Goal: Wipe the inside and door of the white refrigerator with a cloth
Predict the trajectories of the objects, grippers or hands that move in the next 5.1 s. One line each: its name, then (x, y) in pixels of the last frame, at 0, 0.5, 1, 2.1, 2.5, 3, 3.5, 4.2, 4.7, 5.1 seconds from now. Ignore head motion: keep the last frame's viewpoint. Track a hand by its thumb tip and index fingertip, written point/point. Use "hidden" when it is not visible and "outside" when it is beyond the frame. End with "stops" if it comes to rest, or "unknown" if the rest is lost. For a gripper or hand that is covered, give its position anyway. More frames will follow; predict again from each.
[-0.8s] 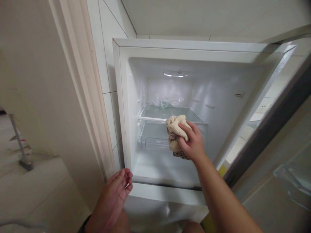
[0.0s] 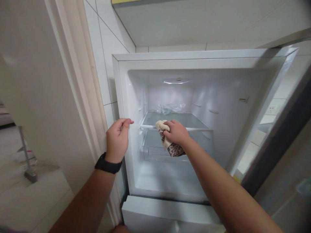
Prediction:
cream and brown patterned cloth: (169, 137) (159, 137) (146, 127) (189, 156) (209, 170) (211, 155) (219, 120) (224, 116) (219, 104) (223, 84)
left hand: (129, 120)/(132, 122) (130, 107)/(124, 92) (130, 107)/(125, 92) (131, 109)/(125, 93) stops
right hand: (164, 131)/(163, 125) (152, 131)/(154, 125) (151, 114)/(147, 112) unknown

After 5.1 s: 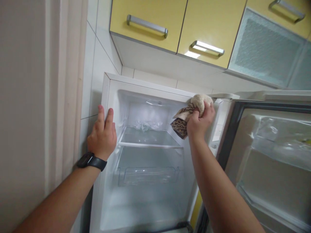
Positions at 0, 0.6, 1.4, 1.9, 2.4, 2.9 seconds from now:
cream and brown patterned cloth: (190, 114) (133, 104) (164, 114) (169, 113) (150, 112) (121, 131)
right hand: (200, 113)/(205, 102) (129, 113)/(119, 104) (161, 117)/(157, 107) (166, 116)/(162, 109) (164, 107)/(160, 105) (123, 122)/(119, 116)

